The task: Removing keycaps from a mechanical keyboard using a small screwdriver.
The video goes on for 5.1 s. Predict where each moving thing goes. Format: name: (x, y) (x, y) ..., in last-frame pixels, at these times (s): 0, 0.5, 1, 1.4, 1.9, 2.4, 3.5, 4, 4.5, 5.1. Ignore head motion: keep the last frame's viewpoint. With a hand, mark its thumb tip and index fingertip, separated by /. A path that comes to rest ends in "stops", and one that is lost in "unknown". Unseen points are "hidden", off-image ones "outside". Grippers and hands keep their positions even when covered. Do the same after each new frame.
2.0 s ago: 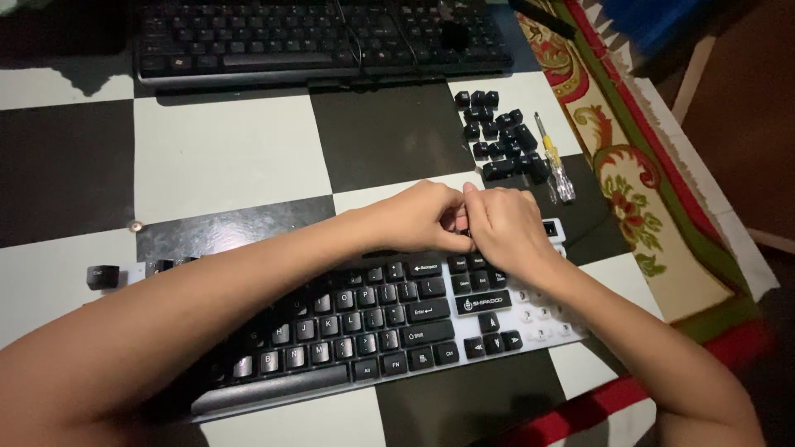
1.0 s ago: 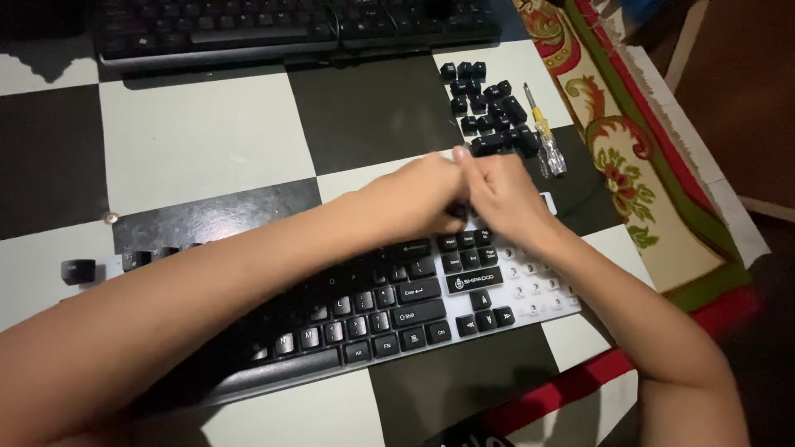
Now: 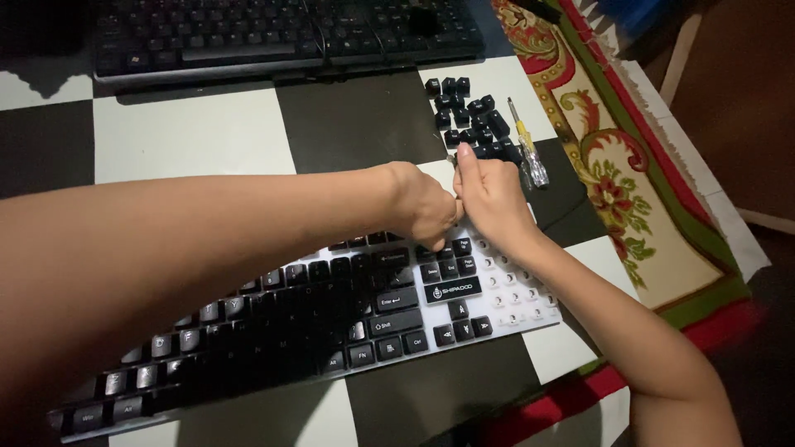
black Pause keycap: hidden hidden hidden (412, 92) (404, 93) (405, 91) (396, 101) stops
black Print Screen keycap: hidden (422, 228) (422, 228) (422, 228) (422, 228) (422, 228) (418, 230) (420, 214) (375, 97) (365, 96)
left hand: (431, 242)/(428, 219) (419, 176)/(426, 148) (394, 128)/(391, 112) (385, 107)/(384, 88) (388, 101)/(386, 83) (394, 107)/(391, 84) (431, 284)/(397, 222) (432, 286)/(392, 222) stops
right hand: (463, 148)/(464, 196) (482, 134)/(478, 188) (462, 155)/(460, 143) (412, 111)/(407, 85) (410, 100)/(403, 78) (411, 102)/(404, 76) (427, 243)/(431, 222) (417, 243)/(418, 216) (383, 110)/(374, 88) (376, 105)/(368, 85)

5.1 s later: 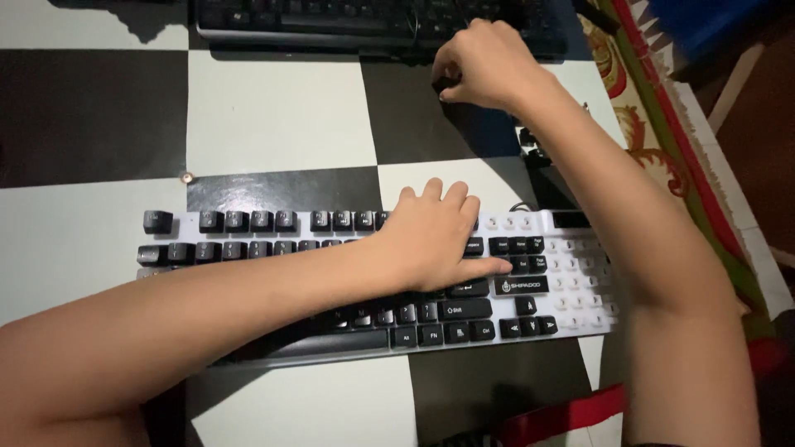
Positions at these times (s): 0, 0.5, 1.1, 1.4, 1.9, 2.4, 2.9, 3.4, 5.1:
black Page Up keycap: (535, 245) (535, 245) (535, 245) (536, 244) (538, 242) (568, 216) (554, 226) (553, 216) (493, 113)
left hand: (502, 272)/(455, 212) (503, 273)/(458, 210) (511, 264)/(510, 206) (528, 260)/(509, 238) (520, 262)/(515, 224) (526, 263)/(516, 232) (524, 258)/(518, 225) (518, 255)/(519, 220) (366, 401)/(372, 374)
right hand: (450, 95)/(446, 74) (462, 87)/(459, 48) (544, 262)/(533, 231) (526, 256)/(521, 228) (533, 264)/(544, 234) (576, 218)/(553, 197) (563, 240)/(547, 217) (562, 225)/(546, 206) (490, 114)/(489, 101)

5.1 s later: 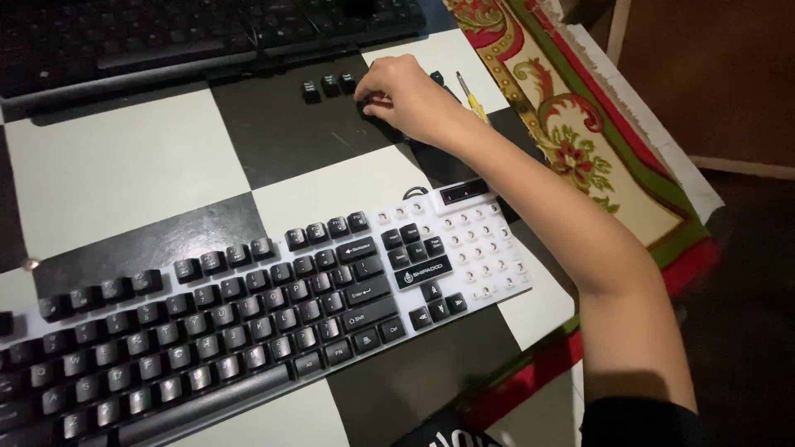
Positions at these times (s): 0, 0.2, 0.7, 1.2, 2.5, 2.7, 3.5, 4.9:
black Home keycap: (410, 233) (410, 233) (410, 233) (410, 233) (340, 96) (338, 105) (327, 117) (327, 117)
black Insert keycap: (391, 238) (391, 238) (391, 238) (391, 238) (391, 238) (391, 238) (391, 238) (326, 114)
left hand: outside/(239, 432) (279, 340)/(290, 320) (341, 171)/(339, 156) (381, 257)/(377, 207) (393, 275)/(388, 241) (393, 281)/(397, 247) (319, 391)/(341, 329) (367, 272)/(358, 199)
right hand: (366, 108)/(360, 94) (362, 103)/(354, 87) (367, 108)/(358, 88) (411, 244)/(397, 222) (347, 110)/(338, 84) (348, 115)/(337, 95) (351, 127)/(341, 102) (335, 127)/(322, 102)

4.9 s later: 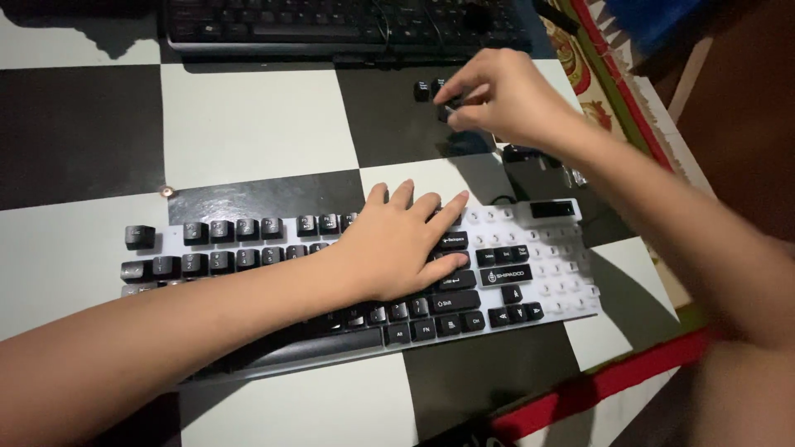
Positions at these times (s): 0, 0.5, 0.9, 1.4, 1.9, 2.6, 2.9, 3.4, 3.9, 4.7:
small yellow and clear screwdriver: (567, 138) (567, 138) (567, 138) (567, 138) (567, 138) (567, 138) (567, 138) (567, 138) (612, 165) (636, 114)
left hand: (459, 261)/(461, 194) (458, 260)/(461, 191) (463, 260)/(477, 196) (482, 277)/(471, 250) (476, 263)/(478, 242) (489, 271)/(492, 235) (501, 279)/(501, 243) (509, 263)/(503, 249) (489, 264)/(499, 252) (512, 263)/(501, 244)
right hand: (451, 126)/(444, 102) (433, 116)/(432, 93) (518, 203)/(508, 178) (517, 271)/(506, 238) (519, 271)/(507, 238) (525, 277)/(514, 246) (543, 265)/(533, 235) (587, 176)/(607, 166) (632, 199)/(631, 182) (595, 147)/(611, 140)

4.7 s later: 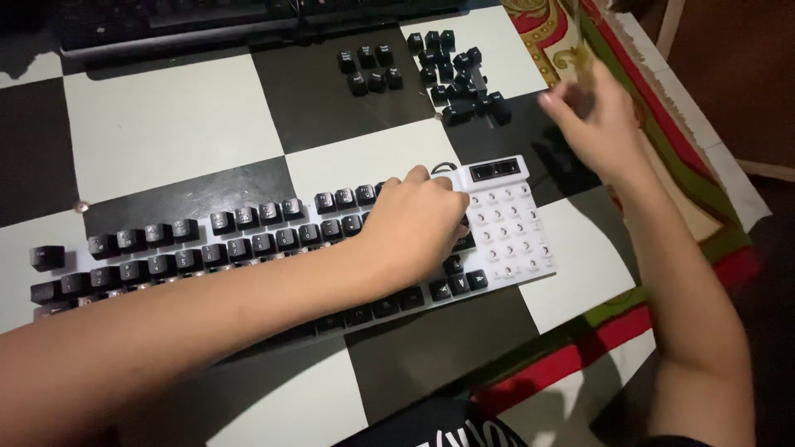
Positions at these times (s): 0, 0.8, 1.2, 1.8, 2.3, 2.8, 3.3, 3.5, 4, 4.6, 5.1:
small yellow and clear screwdriver: (581, 56) (541, 16) (537, 15) (532, 20) (533, 13) (554, 208) (517, 218) (504, 221) (496, 219) (526, 211) (535, 94)
left hand: (457, 236)/(445, 217) (456, 237)/(446, 219) (457, 236)/(446, 216) (456, 233)/(445, 216) (456, 233)/(444, 216) (455, 232)/(441, 216) (452, 231)/(439, 215) (451, 231)/(439, 214) (431, 236)/(439, 209) (450, 231)/(440, 211) (399, 110)/(398, 99)
right hand: (543, 99)/(559, 89) (504, 66)/(530, 53) (500, 65)/(529, 50) (493, 68)/(521, 55) (498, 42)/(523, 35) (569, 212)/(561, 192) (529, 228)/(522, 206) (515, 227)/(508, 205) (506, 230)/(492, 208) (540, 221)/(527, 200) (542, 115)/(544, 93)

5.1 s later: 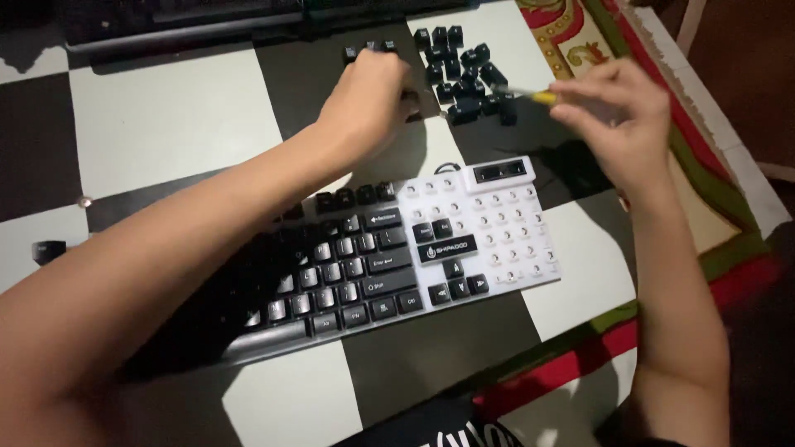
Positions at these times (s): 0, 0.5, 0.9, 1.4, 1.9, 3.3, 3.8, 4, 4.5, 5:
small yellow and clear screwdriver: (550, 98) (534, 125) (517, 196) (511, 223) (504, 226) (528, 203) (522, 139) (519, 142) (505, 201) (489, 229)
black End keycap: (441, 228) (441, 228) (441, 228) (441, 228) (441, 229) hidden (389, 108) (392, 100) (391, 101) (384, 103)
left hand: (409, 112)/(408, 101) (404, 102)/(392, 99) (428, 172)/(425, 161) (435, 249)/(428, 227) (435, 241)/(435, 226) (430, 175)/(430, 159) (385, 115)/(389, 103) (389, 107)/(381, 97) (389, 116)/(383, 100) (424, 254)/(420, 232)
right hand: (557, 119)/(560, 96) (541, 137)/(543, 113) (536, 199)/(526, 182) (534, 234)/(513, 213) (523, 234)/(502, 213) (547, 216)/(527, 196) (537, 146)/(530, 127) (537, 150)/(530, 128) (528, 198)/(516, 183) (516, 237)/(496, 218)

